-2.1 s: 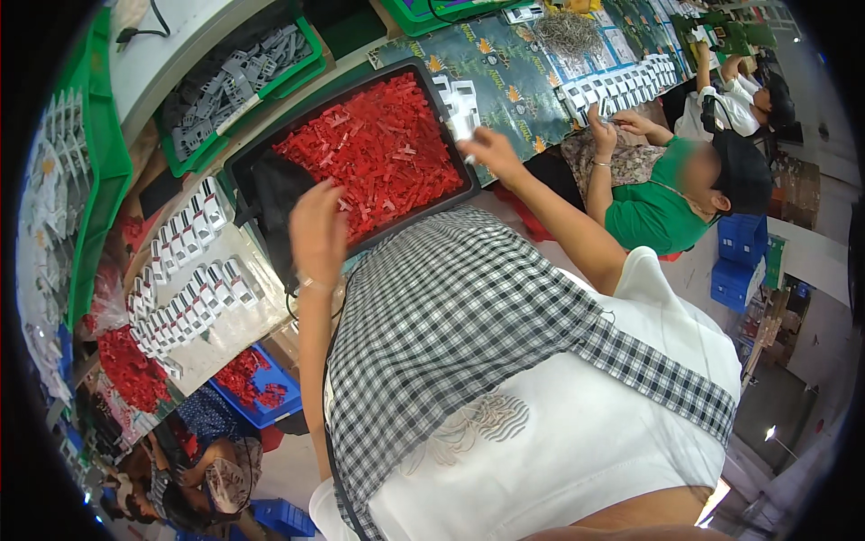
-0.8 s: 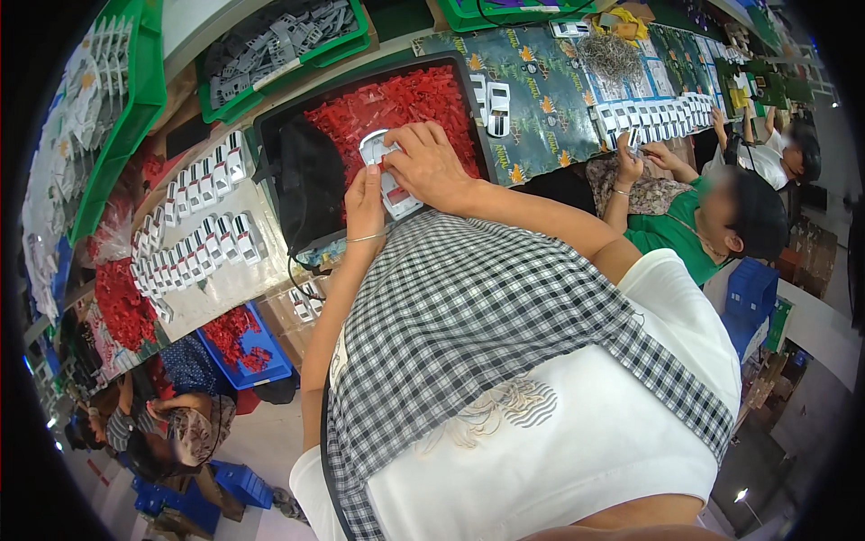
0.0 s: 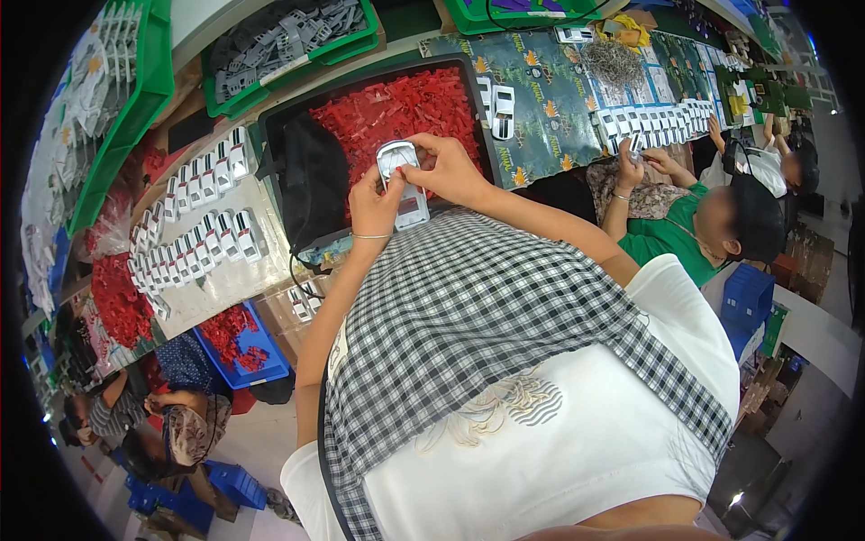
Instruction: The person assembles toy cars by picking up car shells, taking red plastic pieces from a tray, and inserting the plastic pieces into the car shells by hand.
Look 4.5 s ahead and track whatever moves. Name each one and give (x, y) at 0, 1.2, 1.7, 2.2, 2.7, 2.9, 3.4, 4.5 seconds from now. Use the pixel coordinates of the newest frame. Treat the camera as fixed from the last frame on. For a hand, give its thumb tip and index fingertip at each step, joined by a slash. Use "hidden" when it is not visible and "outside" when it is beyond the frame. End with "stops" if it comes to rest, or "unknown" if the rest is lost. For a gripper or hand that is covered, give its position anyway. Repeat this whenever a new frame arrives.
white toy car shell: (403, 183) (256, 296) (204, 290) (182, 298) (173, 307) stops
white toy car shell: (503, 112) (503, 112) (503, 112) (503, 112) (523, 108) (544, 93) (377, 167) (352, 196)
left hand: (399, 172)/(395, 172) (252, 286)/(254, 279) (212, 293)/(193, 292) (185, 287)/(169, 296) (306, 200)/(295, 174) (390, 161)/(391, 126) (393, 178)/(370, 145) (335, 180)/(348, 169)
right hand: (405, 171)/(401, 148) (384, 178)/(380, 168) (390, 186)/(387, 180) (478, 131)/(477, 124) (527, 114)/(532, 121) (541, 104)/(544, 102) (398, 140)/(394, 128) (453, 122)/(445, 116)

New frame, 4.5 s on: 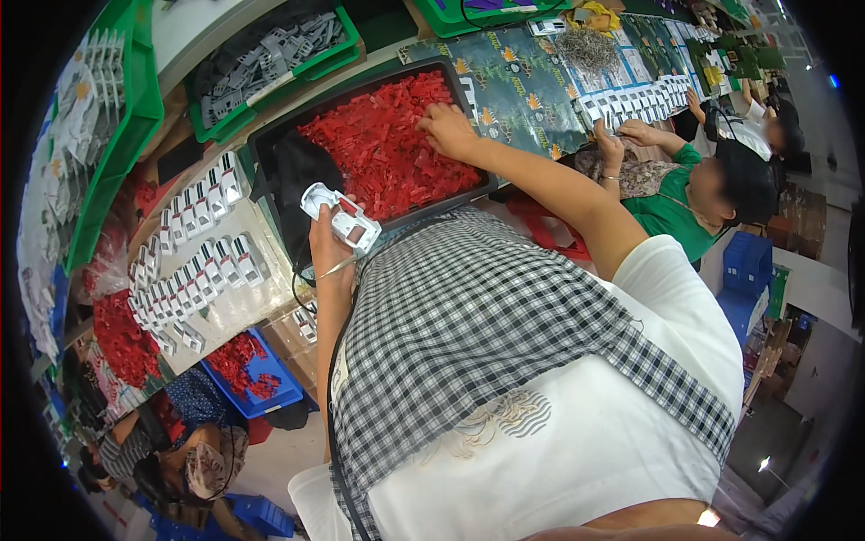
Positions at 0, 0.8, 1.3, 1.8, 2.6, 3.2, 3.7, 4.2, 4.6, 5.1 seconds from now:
white toy car shell: (341, 218) (342, 224) (359, 198) (371, 198) (381, 197) (367, 204) (363, 206) (356, 210) (352, 212) (348, 210)
small red plastic piece: hidden hidden (349, 196) (365, 189) (375, 187) hidden hidden hidden hidden hidden
left hand: (322, 205)/(333, 193) (318, 211)/(329, 203) (332, 181)/(351, 172) (348, 179)/(367, 173) (357, 176)/(378, 169) (341, 183)/(367, 175) (342, 185)/(364, 179) (337, 189)/(360, 185) (333, 190)/(356, 186) (324, 191)/(348, 185)
right hand: (430, 137)/(421, 131) (382, 145)/(380, 140) (365, 195)/(356, 190) (372, 195)/(372, 182) (394, 201)/(390, 198) (389, 211)/(383, 208) (385, 214)/(380, 210) (376, 223)/(366, 220) (374, 217)/(366, 217) (364, 223)/(359, 215)

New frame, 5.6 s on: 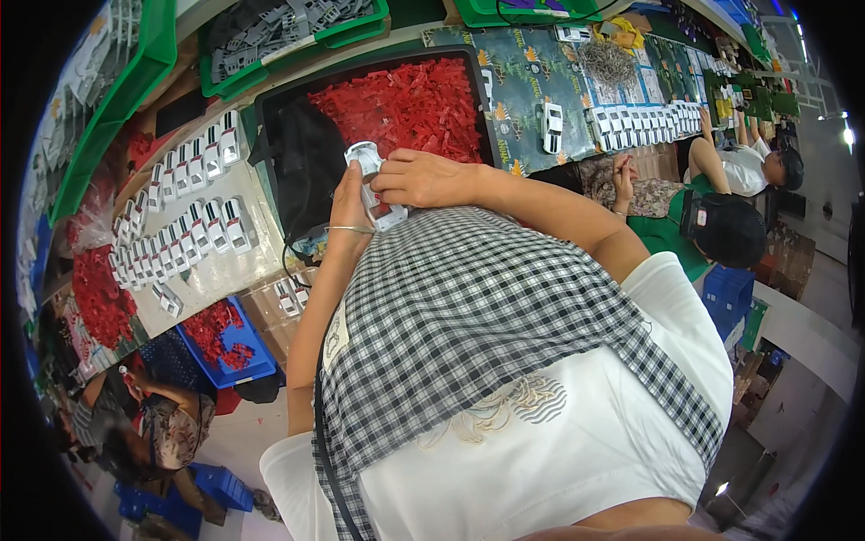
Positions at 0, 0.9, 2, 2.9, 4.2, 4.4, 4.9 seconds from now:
white toy car shell: (374, 187) (369, 168) (352, 189) (376, 174) (379, 175) (378, 176) (374, 181)
left hand: (352, 162)/(375, 159) (328, 148)/(362, 126) (323, 170)/(345, 158) (349, 152)/(372, 145) (354, 152)/(376, 144) (355, 152)/(377, 145) (365, 168)/(371, 159)
right hand: (400, 200)/(388, 198) (400, 138)/(400, 107) (408, 149)/(407, 145) (382, 176)/(376, 169) (389, 174)/(385, 167) (388, 169)/(385, 162) (371, 170)/(367, 140)

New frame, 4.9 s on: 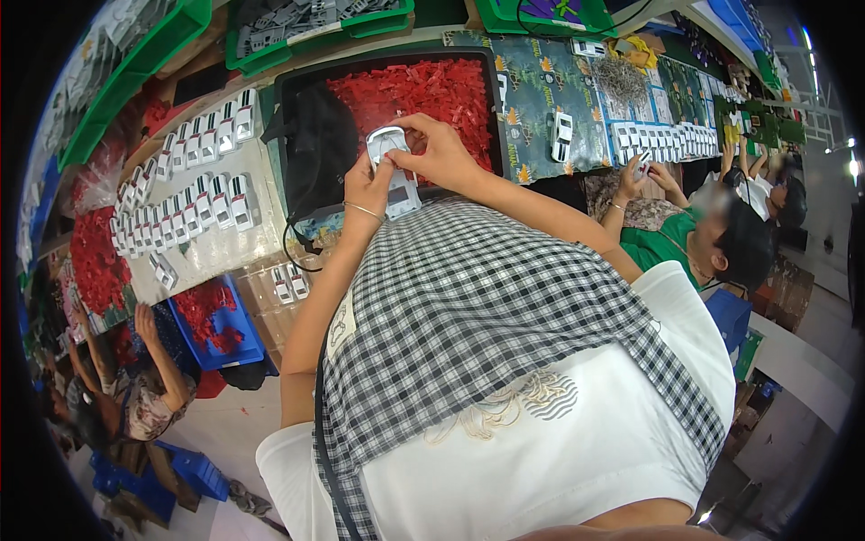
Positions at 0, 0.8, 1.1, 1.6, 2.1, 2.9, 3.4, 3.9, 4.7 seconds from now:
white toy car shell: (395, 170) (374, 184) (371, 189) (369, 186) (321, 254) (329, 271) (329, 280) (323, 292) (312, 268)
white toy car shell: (562, 137) (562, 137) (562, 137) (562, 137) (562, 137) (562, 137) (562, 137) (562, 137) (574, 123)
left hand: (387, 157)/(393, 149) (366, 175)/(367, 166) (359, 183)/(361, 174) (359, 181)/(359, 171) (302, 252)/(304, 244) (339, 272)/(320, 271) (332, 271)/(319, 287) (327, 276)/(315, 283) (260, 259)/(237, 270)
right hand: (393, 159)/(392, 128) (368, 174)/(362, 147) (361, 184)/(356, 159) (361, 182)/(357, 158) (349, 205)/(336, 181) (413, 173)/(408, 165) (481, 191)/(477, 186) (492, 163)/(492, 159) (564, 135)/(561, 142)

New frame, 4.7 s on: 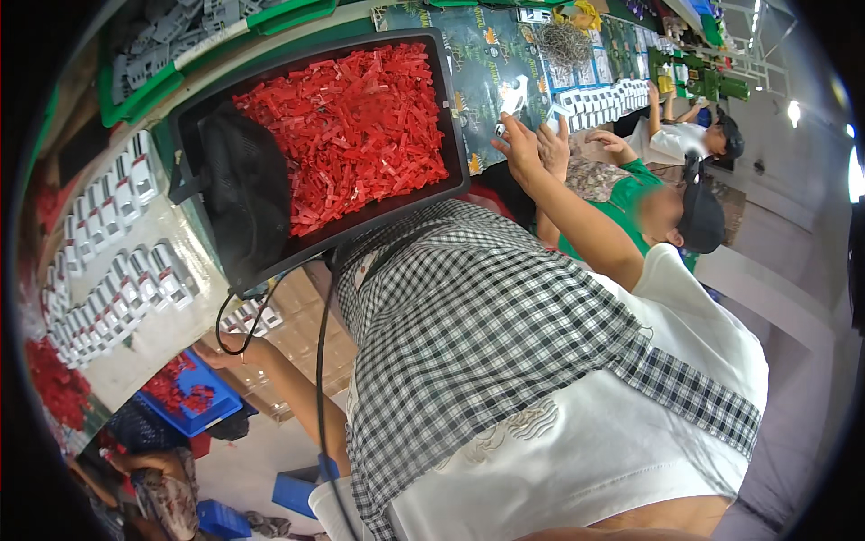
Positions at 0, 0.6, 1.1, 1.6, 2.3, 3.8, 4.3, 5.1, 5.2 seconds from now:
white toy car shell: (512, 103) (363, 219) (281, 237) (309, 201) (309, 207) (333, 214) (331, 217) (337, 206) (337, 206)
left hand: (212, 323)/(193, 341) (361, 237)/(357, 183) (267, 233)/(279, 215) (286, 185)/(306, 176) (283, 195)/(300, 185) (322, 191)/(328, 183) (313, 195)/(326, 189) (321, 188)/(332, 182) (324, 185)/(333, 180)
right hand: (502, 117)/(497, 121) (380, 228)/(359, 206) (368, 158)/(363, 153) (367, 166)/(358, 157) (361, 163)/(362, 155) (342, 207)/(325, 156) (342, 221)/(338, 193) (347, 198)/(343, 186) (347, 197)/(339, 175)

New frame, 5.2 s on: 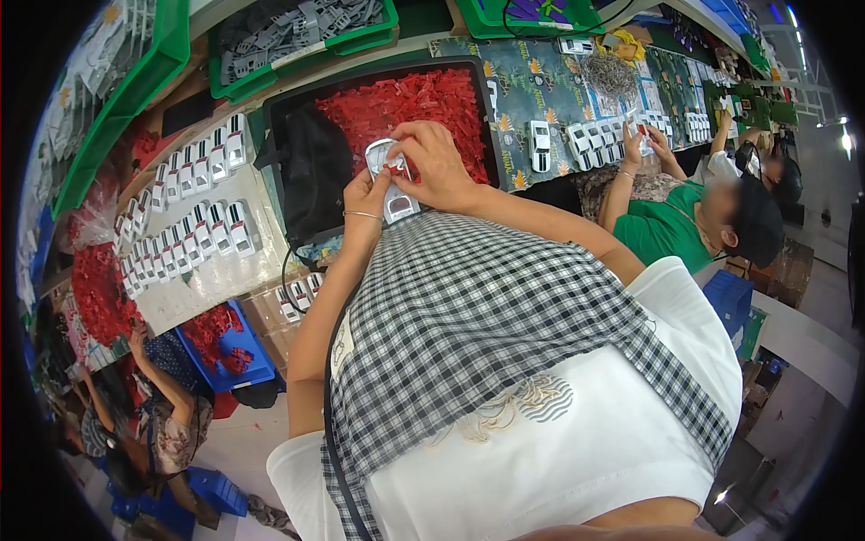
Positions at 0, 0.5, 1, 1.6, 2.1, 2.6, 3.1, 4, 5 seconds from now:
white toy car shell: (391, 180) (395, 181) (389, 181) (372, 186) (218, 227) (290, 208) (275, 209) (220, 237) hidden
white toy car shell: (541, 146) (541, 146) (541, 146) (541, 146) (541, 146) (541, 146) (541, 146) (541, 146) (504, 144)
left hand: (384, 167)/(394, 166) (392, 169)/(394, 178) (385, 173)/(388, 172) (371, 181)/(375, 181) (228, 229)/(222, 227) (292, 216)/(283, 198) (294, 221)/(268, 201) (229, 235)/(205, 232) (351, 98)/(362, 77)
right hand: (400, 174)/(394, 153) (397, 167)/(394, 146) (391, 171)/(388, 150) (371, 178)/(371, 158) (387, 166)/(382, 150) (376, 173)/(372, 167) (357, 177)/(354, 172) (364, 177)/(359, 173) (502, 171)/(510, 158)

